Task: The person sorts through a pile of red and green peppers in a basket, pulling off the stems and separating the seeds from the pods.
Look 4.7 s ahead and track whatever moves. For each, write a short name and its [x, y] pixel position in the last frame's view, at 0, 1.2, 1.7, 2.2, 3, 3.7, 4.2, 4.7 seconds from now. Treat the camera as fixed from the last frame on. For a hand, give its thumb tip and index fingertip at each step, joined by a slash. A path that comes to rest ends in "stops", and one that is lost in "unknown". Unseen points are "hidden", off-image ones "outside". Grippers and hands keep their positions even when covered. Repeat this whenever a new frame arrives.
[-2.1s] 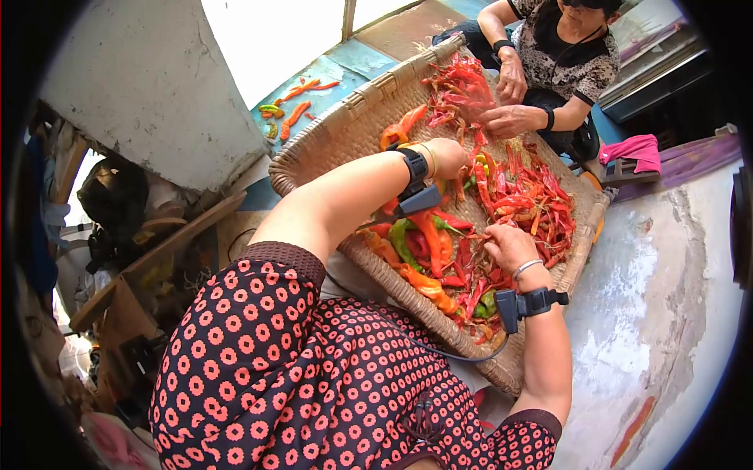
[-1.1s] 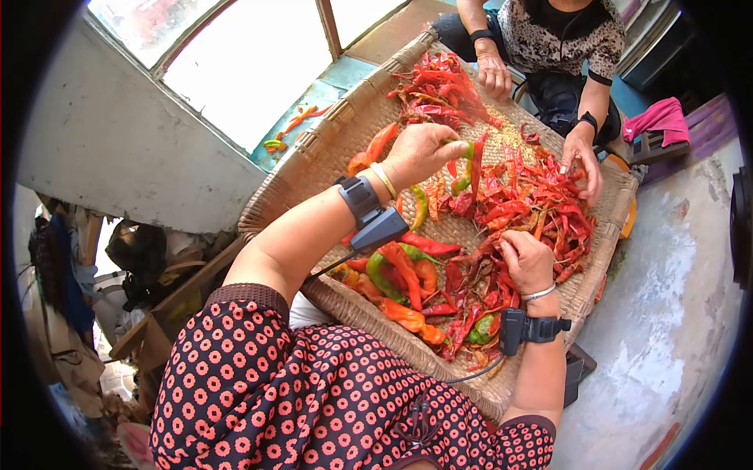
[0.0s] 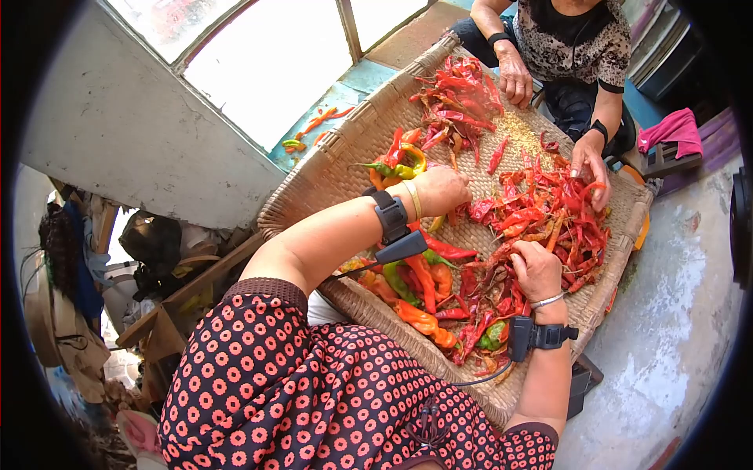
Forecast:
left hand: [454, 203]/[458, 199] [486, 261]/[497, 255] [448, 213]/[455, 202] [466, 228]/[471, 214] [470, 233]/[477, 220] [457, 190]/[464, 172] [457, 197]/[456, 187] [461, 126]/[456, 89]
right hand: [514, 256]/[518, 246] [528, 248]/[530, 243] [481, 271]/[485, 253] [514, 287]/[511, 288] [524, 261]/[528, 251] [512, 259]/[515, 249] [511, 260]/[515, 249] [506, 264]/[511, 254]

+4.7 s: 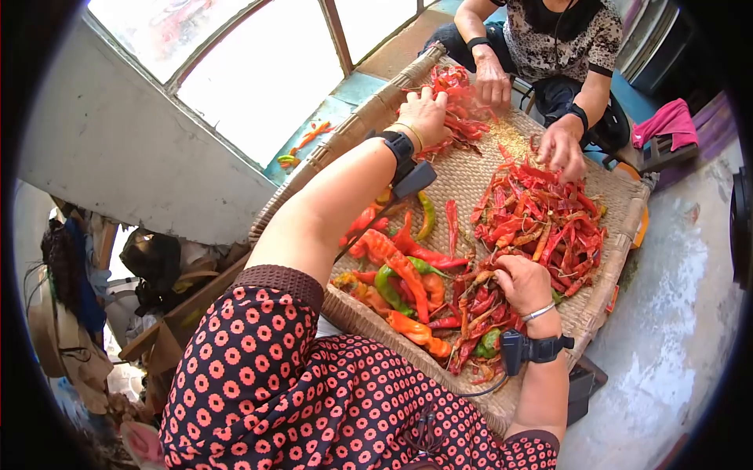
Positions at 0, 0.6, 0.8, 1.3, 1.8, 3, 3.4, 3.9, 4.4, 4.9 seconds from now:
bunch of dried red peppers: [453, 117] [461, 121] [468, 130] [484, 149] [519, 210] hidden hidden hidden hidden hidden
left hand: [448, 135]/[441, 98] [453, 141]/[455, 110] [451, 141]/[455, 126] [464, 170]/[475, 147] [535, 206]/[529, 189] [481, 233]/[487, 219] [497, 268]/[497, 252] [499, 228]/[492, 229] [479, 230]/[477, 215] [489, 278]/[496, 263]
right hand: [498, 272]/[502, 262] [497, 270]/[501, 261] [497, 270]/[502, 261] [497, 271]/[504, 265] [528, 251]/[531, 249] [514, 271]/[521, 256] [512, 269]/[522, 263] [522, 258]/[526, 252] [512, 268]/[519, 260] [513, 263]/[513, 252]

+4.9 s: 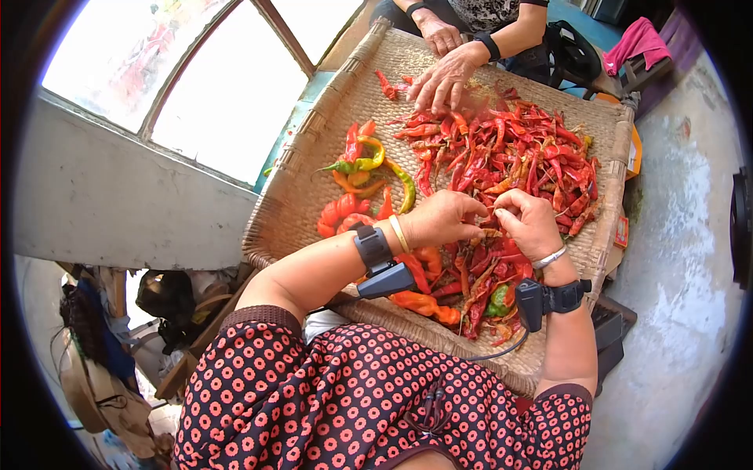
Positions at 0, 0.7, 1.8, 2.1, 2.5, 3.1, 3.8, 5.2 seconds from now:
left hand: [479, 234]/[483, 217] [462, 195]/[463, 185] [430, 201]/[411, 194] [430, 192]/[412, 190] [434, 194]/[410, 188] [425, 150]/[418, 136] [423, 144]/[420, 133] [457, 214]/[465, 198]
right hand: [499, 213]/[496, 202] [487, 230]/[487, 226] [477, 237]/[480, 228] [475, 241]/[476, 230] [475, 241]/[476, 231] [467, 248]/[480, 242] [490, 210]/[493, 212] [471, 234]/[469, 221]

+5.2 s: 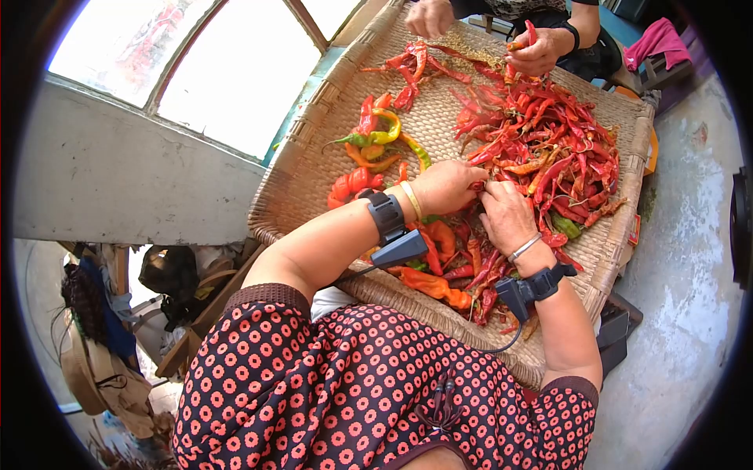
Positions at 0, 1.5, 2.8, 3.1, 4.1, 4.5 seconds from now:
crumpled red pepper: [478, 187] [470, 119] hidden hidden hidden hidden
slim orange dried pepper: hidden hidden [509, 213] [516, 203] [498, 208] [464, 132]
left hand: [474, 195]/[483, 179] [463, 142]/[463, 134] [464, 231]/[466, 227] [464, 228]/[462, 222] [481, 173]/[476, 161] [460, 155]/[451, 153]
right hand: [487, 217]/[486, 203] [493, 199]/[497, 192] [515, 183]/[517, 183] [531, 170]/[532, 169] [509, 182]/[512, 183] [500, 196]/[501, 188]

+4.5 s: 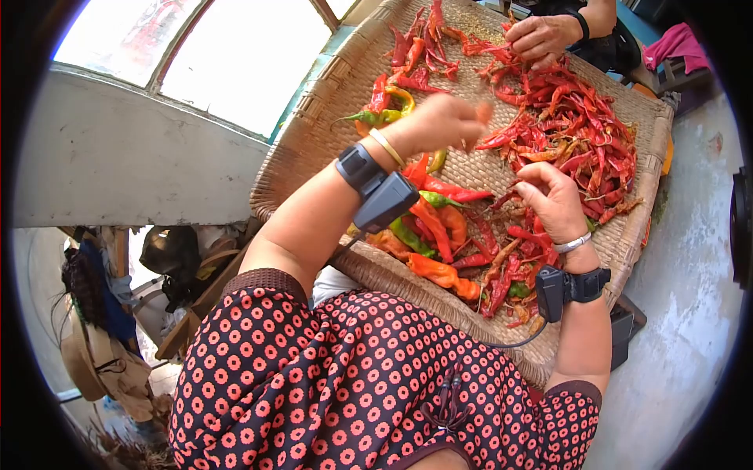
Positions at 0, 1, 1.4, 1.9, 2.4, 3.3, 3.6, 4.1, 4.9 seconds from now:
pale orange dried pepper: hidden hidden hidden [504, 221] [494, 194] [473, 148] [472, 107] [476, 114] hidden
left hand: [477, 139]/[468, 137] [505, 215]/[509, 195] [487, 144]/[487, 129] [480, 230]/[479, 226] [483, 231]/[485, 229] [479, 126]/[473, 110] [478, 151]/[478, 138] [476, 248]/[470, 237] [472, 268]/[472, 261]
right hand: [518, 186]/[519, 177] [507, 212]/[509, 203] [503, 252]/[502, 237] [529, 226]/[528, 220] [531, 197]/[533, 191] [491, 242]/[491, 224] [485, 253]/[483, 245] [550, 191]/[549, 187] [538, 193]/[538, 188]

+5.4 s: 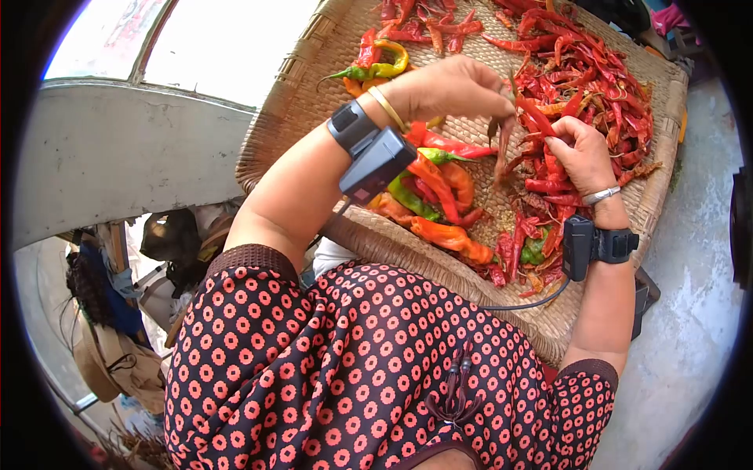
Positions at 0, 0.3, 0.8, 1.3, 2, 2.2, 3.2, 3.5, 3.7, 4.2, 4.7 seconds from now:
brown withered peppers: [502, 141] [471, 80] [445, 40] stops
smooth pointed red pepper: [535, 115] [531, 117] [518, 130] [471, 94] [471, 94] [471, 94] [471, 94] [471, 94] [471, 94] hidden hidden
curved dried red pepper: hidden hidden hidden hidden hidden hidden hidden hidden [499, 146] [498, 124] [496, 129]
left hand: [510, 109]/[500, 116] [468, 52]/[459, 57] outside [508, 163]/[513, 158] [514, 162]/[504, 154] [516, 165]/[512, 153] [489, 148]/[489, 138] [506, 150]/[504, 146] [530, 126]/[524, 145] [503, 95]/[499, 91] [477, 152]/[463, 136]
right hand: [550, 140]/[550, 136] [544, 141]/[545, 142] [537, 152]/[536, 152] [503, 204]/[494, 188] [519, 190]/[522, 185] [527, 155]/[528, 139] [469, 219]/[471, 219] [511, 181]/[518, 172] [524, 145]/[533, 147] [535, 137]/[533, 124] [523, 167]/[525, 158]

